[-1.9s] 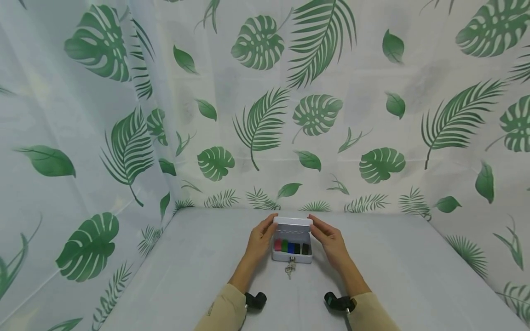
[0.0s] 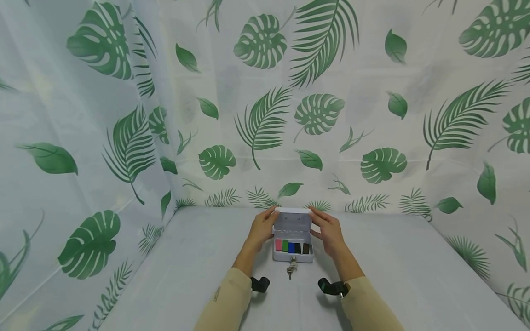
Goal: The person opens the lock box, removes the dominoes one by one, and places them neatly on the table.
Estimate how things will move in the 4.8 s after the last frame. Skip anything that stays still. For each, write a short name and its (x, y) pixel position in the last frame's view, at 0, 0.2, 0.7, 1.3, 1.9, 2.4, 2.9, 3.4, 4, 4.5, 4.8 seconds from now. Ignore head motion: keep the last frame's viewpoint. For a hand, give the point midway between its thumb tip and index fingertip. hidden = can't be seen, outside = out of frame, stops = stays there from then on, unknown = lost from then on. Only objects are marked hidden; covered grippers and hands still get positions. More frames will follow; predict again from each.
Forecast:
left hand: (286, 207) (285, 207) (286, 206) (286, 205) (280, 214) (284, 226) (287, 237) stops
right hand: (319, 209) (319, 208) (319, 207) (319, 207) (321, 208) (325, 209) (325, 209) (317, 210) (306, 218) (301, 220) (298, 224)

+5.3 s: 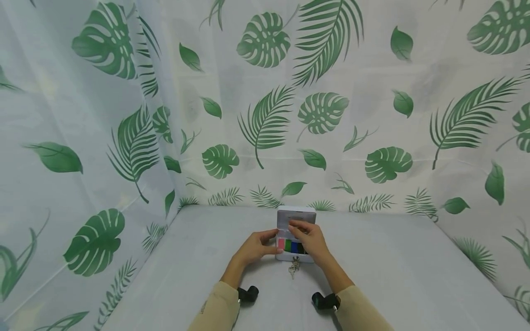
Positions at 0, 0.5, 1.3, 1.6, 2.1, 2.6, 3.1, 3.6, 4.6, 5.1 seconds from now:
right hand: (299, 224) (296, 224) (291, 228) (290, 230) (290, 234) (290, 235) (291, 237) (289, 242) stops

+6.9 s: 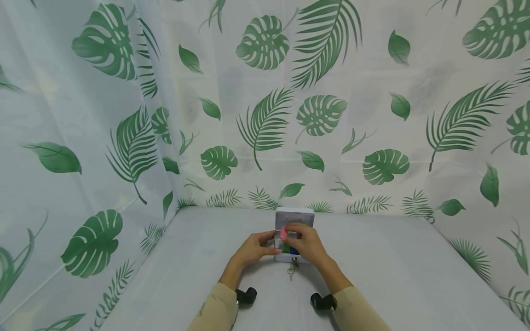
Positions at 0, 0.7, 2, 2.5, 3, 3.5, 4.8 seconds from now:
pink domino: (283, 234) (290, 232) (301, 233) (305, 233) (310, 232) (313, 234) (318, 242)
right hand: (291, 234) (298, 232) (310, 234) (314, 232) (318, 233) (322, 234) (326, 241)

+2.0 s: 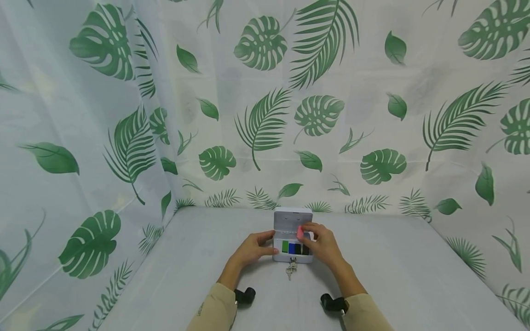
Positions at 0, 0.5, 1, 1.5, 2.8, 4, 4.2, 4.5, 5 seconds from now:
pink domino: (300, 233) (304, 232) (308, 232) (312, 234) (316, 242) (316, 248) stops
right hand: (308, 233) (312, 232) (317, 232) (320, 234) (325, 241) (325, 247) stops

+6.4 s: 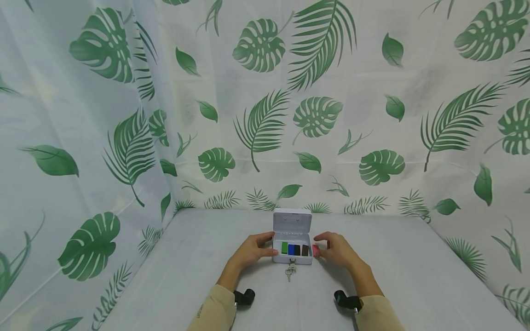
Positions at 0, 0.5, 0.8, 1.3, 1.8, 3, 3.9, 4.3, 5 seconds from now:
right hand: (324, 246) (322, 241) (321, 236) (318, 233) (312, 232) (305, 237) (297, 239) (294, 238) (288, 237)

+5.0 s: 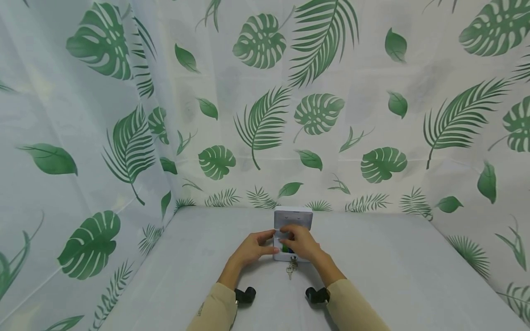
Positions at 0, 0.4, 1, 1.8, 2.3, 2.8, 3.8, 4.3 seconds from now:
green domino: (285, 248) (285, 248) (285, 248) (285, 243) (286, 243) (286, 242) (285, 240) (285, 237)

